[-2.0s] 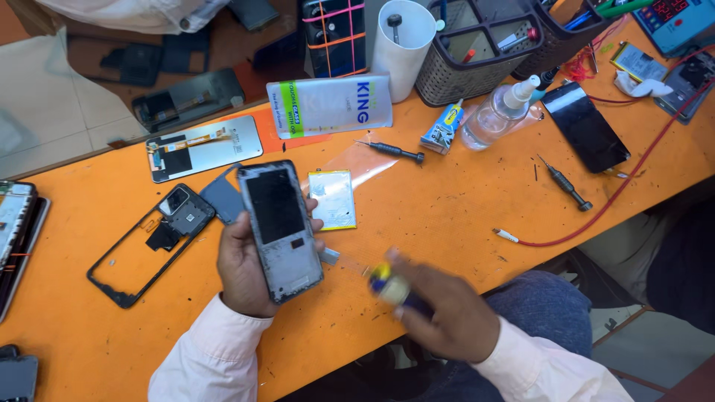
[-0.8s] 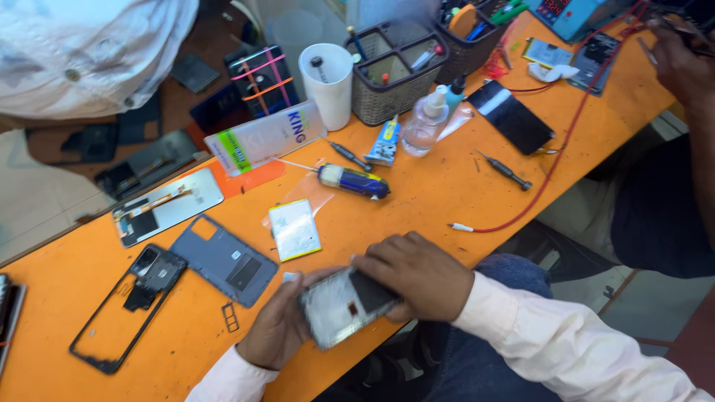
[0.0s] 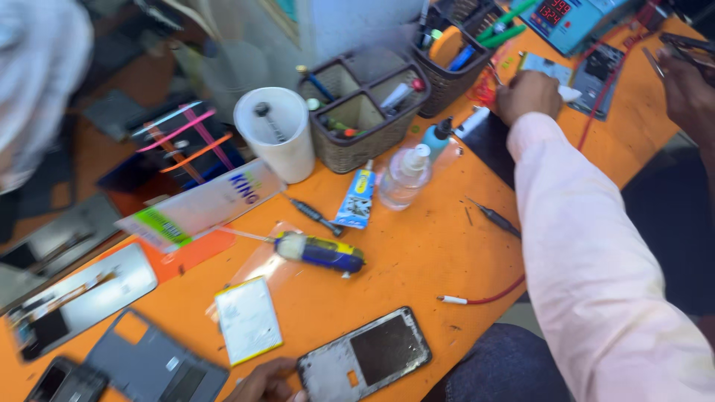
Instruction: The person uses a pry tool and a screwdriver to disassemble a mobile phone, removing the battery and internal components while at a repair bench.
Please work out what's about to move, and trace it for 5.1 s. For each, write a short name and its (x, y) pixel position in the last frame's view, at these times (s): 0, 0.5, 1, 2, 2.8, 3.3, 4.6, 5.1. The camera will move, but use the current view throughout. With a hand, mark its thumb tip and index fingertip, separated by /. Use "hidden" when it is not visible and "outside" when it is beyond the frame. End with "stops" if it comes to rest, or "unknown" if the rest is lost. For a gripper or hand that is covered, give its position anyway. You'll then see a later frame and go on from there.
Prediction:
gray phone chassis with black patch: (364, 360) (360, 358) (360, 358) (342, 386) (343, 379) stops
long metal tweezers: hidden (586, 123) (349, 356) (363, 363) (364, 358) stops
right hand: (506, 86)/(513, 82) (663, 131)/(655, 141) (401, 364)/(395, 353) (304, 382)/(305, 376) stops

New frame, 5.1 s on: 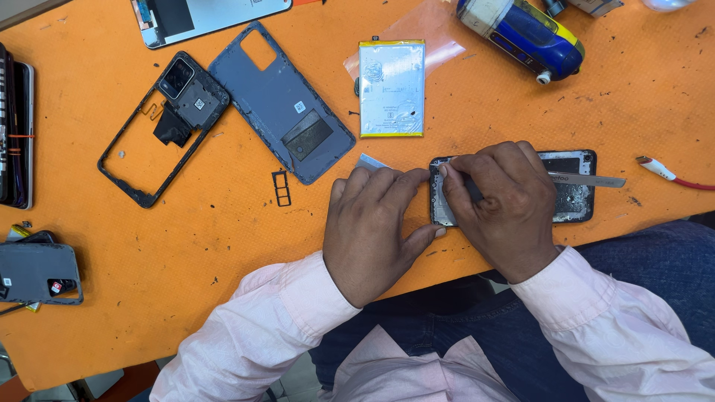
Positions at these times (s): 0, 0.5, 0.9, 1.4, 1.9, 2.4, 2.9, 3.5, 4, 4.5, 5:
right hand: (447, 168)/(457, 166) (448, 169)/(456, 169) (451, 183)/(459, 177) (449, 187)/(460, 181) (449, 187)/(459, 182) (447, 195)/(459, 190) (460, 197)/(465, 187) (457, 197)/(463, 188) (456, 191)/(463, 183) (455, 193)/(461, 183) (454, 197)/(461, 187)

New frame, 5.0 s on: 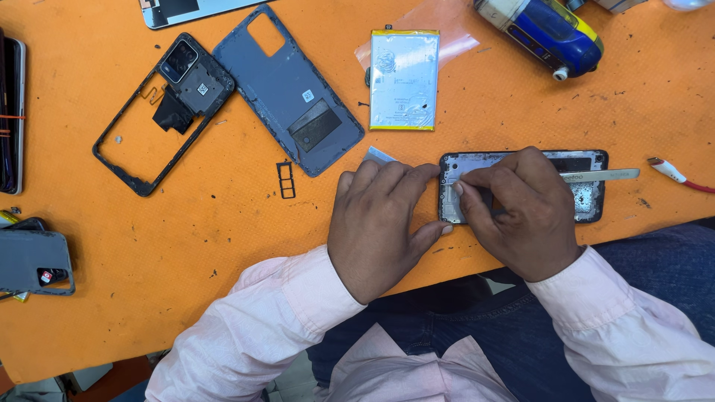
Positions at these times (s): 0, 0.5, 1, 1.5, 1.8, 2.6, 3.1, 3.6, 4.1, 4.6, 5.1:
gray phone chassis with black patch: (523, 188) (522, 187) (523, 188) (523, 188) (523, 188) (520, 188) (527, 187) (552, 181) (514, 271) (536, 202) (501, 183)
long metal tweezers: (562, 178) (560, 179) (557, 178) (559, 177) (554, 178) (563, 173) (575, 172) (672, 212) (669, 221) (667, 231) (552, 203)
left hand: (445, 234)/(431, 171) (445, 234)/(432, 171) (445, 235)/(431, 172) (445, 233)/(433, 171) (444, 233)/(433, 172) (444, 233)/(431, 172) (444, 233)/(433, 166) (451, 219)/(439, 160) (435, 210)/(470, 201) (436, 207)/(439, 166) (410, 200)/(413, 171)
right hand: (462, 190)/(471, 180) (459, 192)/(468, 183) (458, 201)/(468, 190) (460, 197)/(469, 188) (456, 204)/(466, 195) (460, 186)/(471, 180) (465, 207)/(477, 171) (548, 229)/(557, 188) (522, 250)/(509, 224) (532, 251)/(515, 217) (461, 241)/(443, 197)

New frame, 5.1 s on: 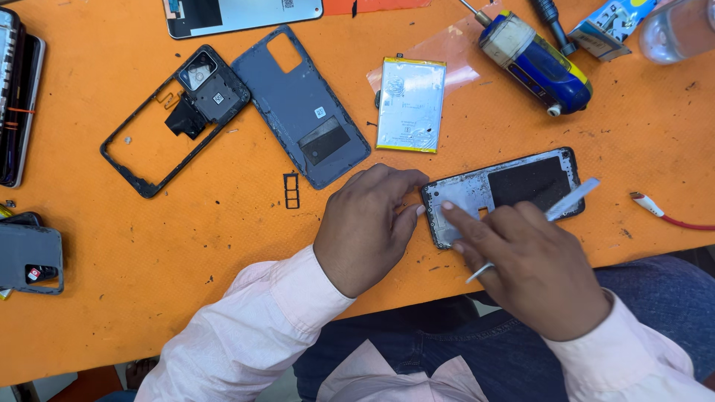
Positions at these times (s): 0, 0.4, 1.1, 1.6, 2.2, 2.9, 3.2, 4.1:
gray phone chassis with black patch: (502, 198) (500, 193) (499, 191) (497, 209) (495, 210) (492, 210) stops
long metal tweezers: (547, 218) (523, 210) (548, 208) (545, 209) (542, 212) (531, 224) (534, 221) (530, 227)
left hand: (417, 209)/(421, 183) (417, 209)/(419, 180) (442, 256)/(427, 174) (438, 264)/(435, 178) (438, 264)/(433, 179) stops
right hand: (462, 251)/(447, 208) (465, 254)/(434, 223) (485, 220)/(482, 201) (468, 234)/(449, 210) (465, 227)/(448, 215) (456, 223)/(436, 210) (458, 224)/(439, 215) (452, 229)/(437, 217)

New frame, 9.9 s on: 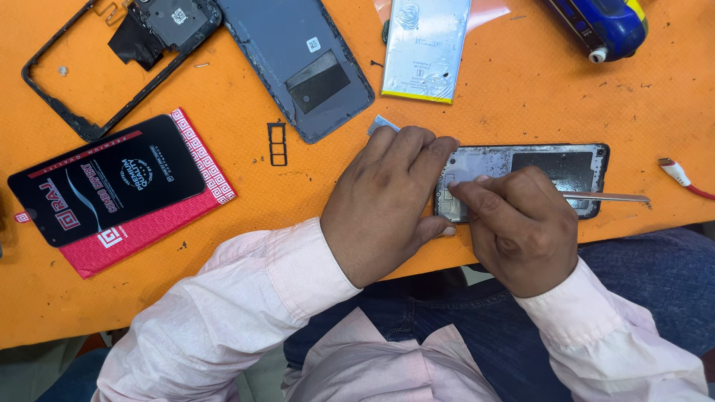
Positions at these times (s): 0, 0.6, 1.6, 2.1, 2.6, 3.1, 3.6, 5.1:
gray phone chassis with black patch: (521, 183) (524, 182) (524, 183) (527, 182) (549, 193) (575, 211) (552, 197) (525, 156)
long metal tweezers: (562, 194) (566, 193) (564, 196) (572, 186) (668, 208) (710, 224) (706, 192) (520, 199)
left hand: (447, 234)/(451, 144) (448, 234)/(451, 143) (448, 233)/(453, 142) (449, 235)/(455, 142) (451, 204)/(497, 165) (479, 222)/(495, 173) (473, 194)/(486, 153) (451, 181)/(437, 169)
right hand: (475, 197)/(457, 185) (477, 193)/(458, 184) (476, 193)/(457, 183) (480, 178)/(464, 163) (540, 226)/(587, 155) (588, 195)/(600, 166) (576, 184)/(601, 140) (532, 227)/(533, 201)

